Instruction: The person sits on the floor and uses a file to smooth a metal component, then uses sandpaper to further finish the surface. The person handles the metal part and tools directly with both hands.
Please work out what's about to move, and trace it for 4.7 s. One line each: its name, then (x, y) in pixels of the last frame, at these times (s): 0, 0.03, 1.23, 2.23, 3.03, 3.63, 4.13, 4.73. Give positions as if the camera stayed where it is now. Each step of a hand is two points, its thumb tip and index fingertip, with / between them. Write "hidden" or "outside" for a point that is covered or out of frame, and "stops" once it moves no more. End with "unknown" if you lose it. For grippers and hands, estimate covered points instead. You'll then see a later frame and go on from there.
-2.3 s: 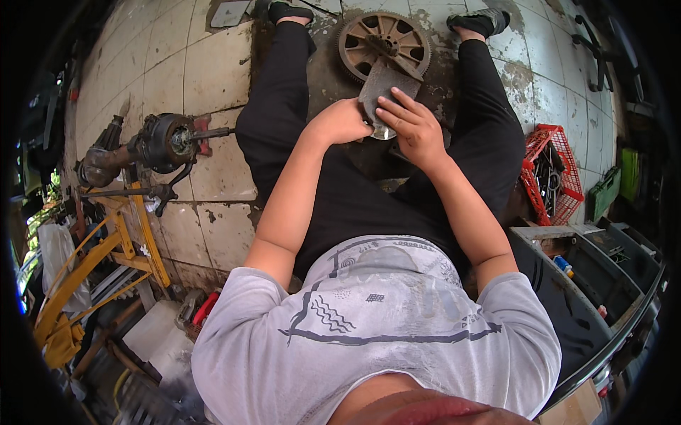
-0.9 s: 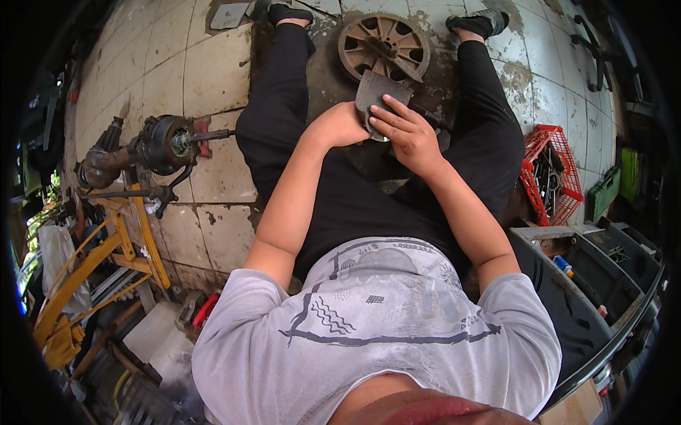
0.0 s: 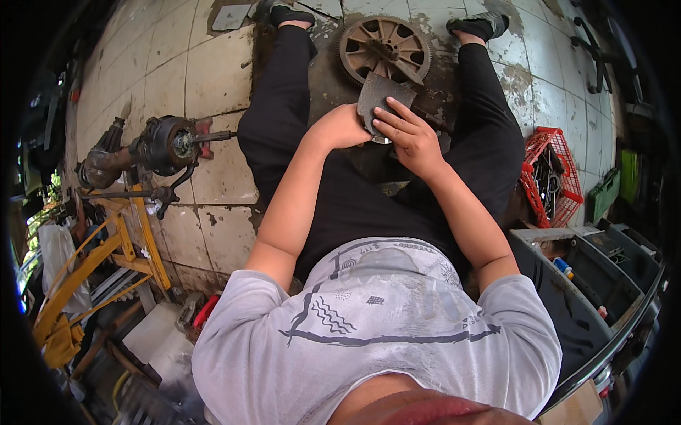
right hand: (396, 133)/(375, 122) (398, 129)/(378, 118) (401, 125)/(382, 113) (401, 124)/(383, 111) (401, 123)/(384, 108) (399, 125)/(381, 110) (395, 130)/(376, 116) (395, 131)/(376, 117)

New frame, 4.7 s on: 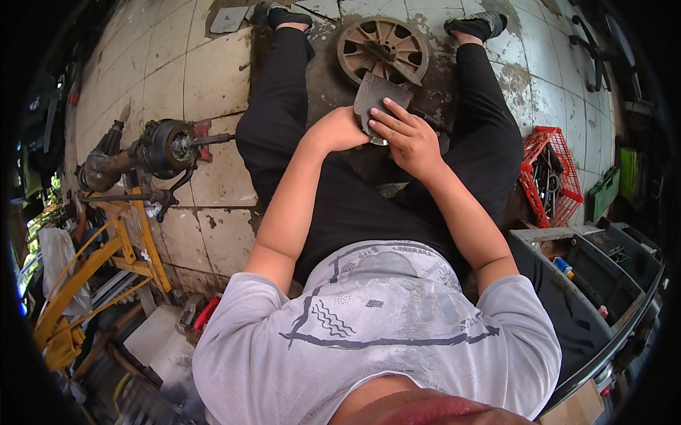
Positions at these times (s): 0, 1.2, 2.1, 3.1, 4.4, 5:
dark grey sandpaper sheet: (380, 98) (382, 96) (393, 88) (388, 89) (388, 88) (403, 86)
right hand: (393, 133)/(374, 120) (396, 128)/(378, 116) (397, 126)/(379, 111) (397, 128)/(379, 114) (400, 125)/(382, 112) (403, 121)/(386, 106)

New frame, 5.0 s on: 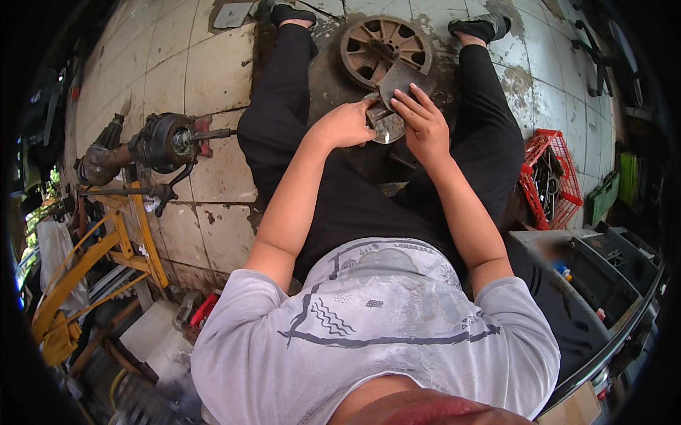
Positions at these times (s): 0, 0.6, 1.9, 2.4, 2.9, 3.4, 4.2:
dark grey sandpaper sheet: (404, 85) (384, 95) (391, 87) (395, 89) (399, 87) (403, 87) (395, 87)
right hand: (404, 120)/(388, 105) (398, 128)/(378, 116) (405, 123)/(386, 110) stops

